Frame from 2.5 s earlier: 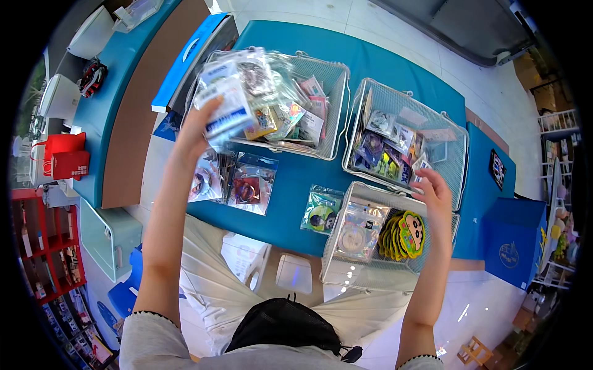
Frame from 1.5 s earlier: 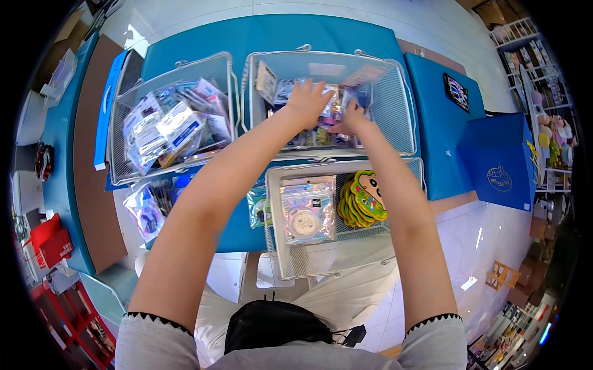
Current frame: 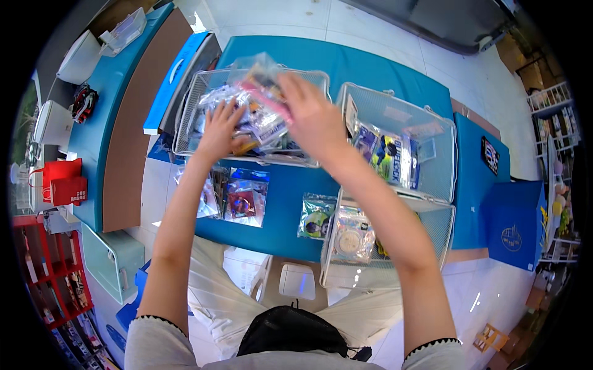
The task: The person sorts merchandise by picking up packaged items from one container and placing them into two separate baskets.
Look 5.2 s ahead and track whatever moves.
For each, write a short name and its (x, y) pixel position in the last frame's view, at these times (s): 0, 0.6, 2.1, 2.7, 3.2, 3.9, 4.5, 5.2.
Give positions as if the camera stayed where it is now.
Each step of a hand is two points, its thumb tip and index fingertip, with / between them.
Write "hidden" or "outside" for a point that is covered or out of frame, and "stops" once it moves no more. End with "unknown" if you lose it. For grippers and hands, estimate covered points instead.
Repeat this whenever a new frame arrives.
bunch of clear packets with pink and white cards: (266, 91) (279, 117) (279, 117) hidden hidden hidden hidden hidden
stack of large Blue Lock foil packets: (385, 154) (385, 154) (404, 168) (248, 116) (257, 105) (271, 129) stops
bunch of small silver badge packets: hidden hidden (371, 118) (371, 118) (371, 118) (365, 149) (393, 114) (233, 92)
long dark blue Blue Lock packet: hidden hidden hidden (393, 154) (387, 166) (382, 167) (365, 168) (370, 168)
left hand: (242, 136)/(242, 108) (290, 144)/(299, 126) (381, 182)/(368, 180) (210, 135)/(204, 135) (254, 127)/(252, 102) (341, 171)/(359, 140) (360, 151)/(367, 123) (220, 135)/(228, 97)
right hand: (284, 103)/(283, 75) (396, 135)/(407, 125) (437, 187)/(435, 186) (284, 153)/(295, 141) (390, 172)/(402, 164) (384, 170)/(381, 175) (384, 177)/(398, 178) (395, 169)/(412, 183)

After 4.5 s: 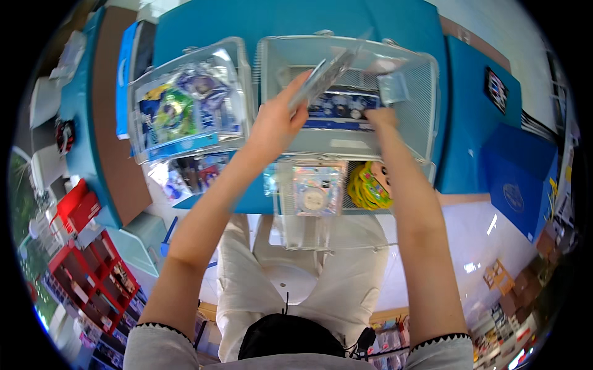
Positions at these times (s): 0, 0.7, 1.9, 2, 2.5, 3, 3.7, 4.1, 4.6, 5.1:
bunch of small silver badge packets: (326, 74) (152, 107) hidden hidden hidden hidden hidden hidden hidden hidden
long dark blue Blue Lock packet: (341, 108) (348, 106) (175, 105) (176, 104) (176, 101) stops
teal packet with yellow-framed card: (267, 85) (267, 85) (267, 85) (267, 85) (267, 85) (284, 87) (274, 85) (152, 116) stops
packaged round badge of dark-haired character: (393, 88) (393, 88) (393, 88) (393, 88) (378, 94) (389, 59) (403, 106) (228, 106) (200, 95) (200, 95)
pale pink flat packet: (387, 64) hidden hidden hidden hidden hidden (385, 81) (182, 96) (154, 91) (154, 91)
left hand: (301, 116)/(307, 80) (167, 134)/(159, 99) (199, 128)/(189, 91) (202, 127)/(189, 89) (196, 123)/(182, 90) (301, 116)/(319, 94) (262, 106)/(269, 79) (143, 124)/(135, 115) (159, 137)/(146, 125) (317, 161)/(315, 145)
right hand: (364, 116)/(384, 115) (378, 107)/(400, 122) (356, 86)/(371, 75) (375, 91)/(393, 81) (373, 108)/(387, 87) (385, 76)/(383, 70) (403, 114)/(415, 101) (258, 96)/(295, 72) (295, 162)/(320, 138) (285, 222)/(295, 202)

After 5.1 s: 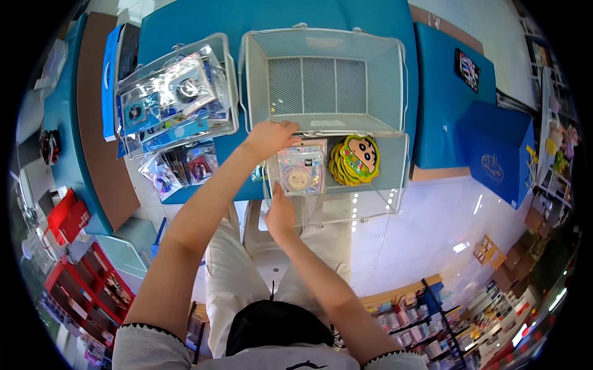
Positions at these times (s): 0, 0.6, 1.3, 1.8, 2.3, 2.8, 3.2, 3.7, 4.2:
white wire basket: (324, 83) (337, 94) (337, 125) (323, 146) (297, 147) stops
white wire basket with yellow cartoon items: (337, 178) (395, 156) (415, 148) (409, 149) (390, 144) stops
left hand: (296, 142)/(293, 129) (346, 156)/(352, 135) (318, 199)/(331, 186) (313, 214)/(326, 198) (300, 220)/(306, 201) (146, 159)/(151, 160) (150, 126)/(152, 123) (159, 130)/(156, 125) (148, 123)/(153, 119)
right hand: (272, 206)/(279, 185) (379, 221)/(371, 208) (373, 183)/(375, 167) (367, 200)/(365, 181) (347, 211)/(348, 181) (297, 140)/(314, 118) (248, 125)/(264, 117) (254, 121)/(265, 113) (248, 121)/(264, 111)

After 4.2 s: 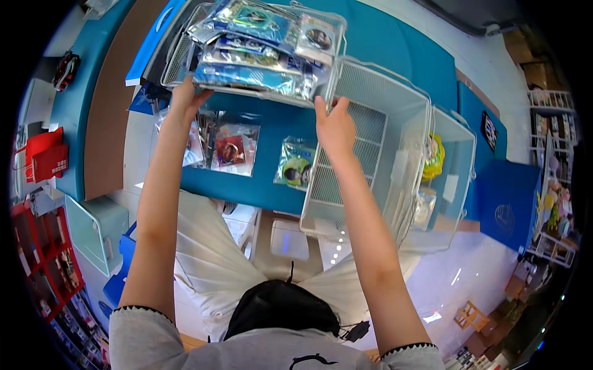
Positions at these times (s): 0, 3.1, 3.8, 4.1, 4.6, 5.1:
packaged round badge of dark-haired character: (318, 39) (318, 39) (323, 35) (319, 37) (302, 215) (308, 230)

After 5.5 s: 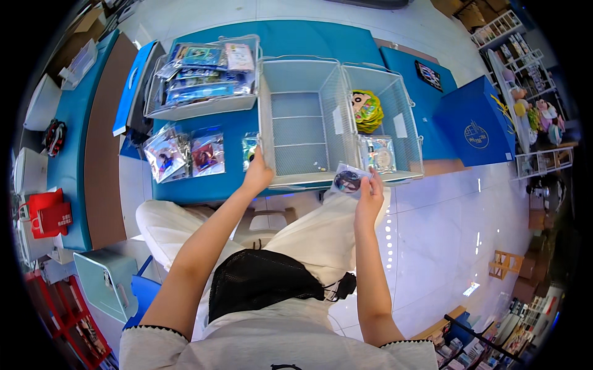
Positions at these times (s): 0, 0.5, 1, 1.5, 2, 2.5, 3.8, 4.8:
white wire basket full of packets: (205, 79) (205, 79) (205, 79) (205, 81) (218, 80) (218, 80) (218, 80) (219, 73)
white wire basket: (306, 122) (308, 122) (318, 117) stops
packaged round badge of dark-haired character: (348, 180) (354, 178) (366, 180) (375, 185) (387, 181) (387, 172) (385, 167) (373, 184)
stack of holographic badge packets: (168, 154) (168, 154) (168, 154) (168, 154) (168, 154) (164, 150) (166, 140) (165, 138)
left hand: (268, 167)/(260, 144) (266, 171)/(263, 145) (282, 165)/(273, 146) (235, 106)/(236, 103) (256, 107)/(258, 103) (182, 152)/(151, 148) (162, 145)/(179, 150) (251, 94)/(256, 88)
right hand: (362, 178)/(360, 178) (369, 169)/(366, 168) (379, 171)/(376, 171) (384, 174)/(381, 174) (392, 171)/(389, 171) (392, 166)/(390, 164) (391, 161)/(389, 160) (384, 175)/(381, 176)

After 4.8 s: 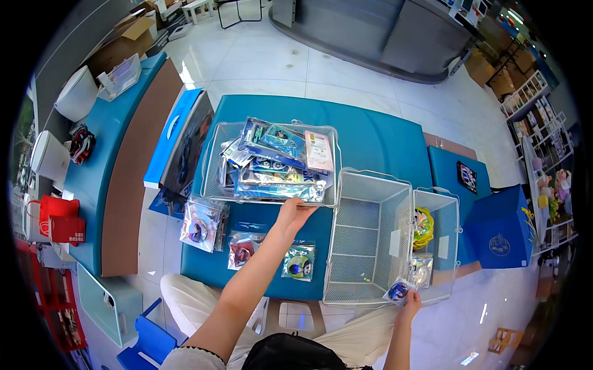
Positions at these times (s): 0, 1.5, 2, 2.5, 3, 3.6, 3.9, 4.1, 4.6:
packaged round badge of dark-haired character: (398, 291) (382, 296) (302, 297) (362, 335) (312, 324) (317, 344) (316, 344) (315, 345) (305, 334)
green Blue Lock badge packets: (298, 262) (280, 268) (239, 296) (294, 264) (304, 259) stops
small packet with red character card: (242, 253) (242, 253) (242, 253) (242, 253) (244, 248) (297, 308) (297, 353) (293, 347) (283, 332)
left hand: (303, 199)/(307, 189) (274, 269)/(277, 265) (238, 295)/(239, 283) (292, 269)/(283, 257) (247, 248)/(231, 245) (291, 306)/(299, 298) (297, 330)/(320, 330) (305, 337)/(316, 327) (293, 329)/(297, 318)
right hand: (411, 289)/(408, 290) (404, 296)/(396, 293) (330, 303)/(324, 296) (367, 321)/(360, 315) (332, 318)/(329, 313) (326, 318)/(322, 315) (322, 322)/(318, 319) (323, 322)/(319, 318) (325, 325)/(330, 313)

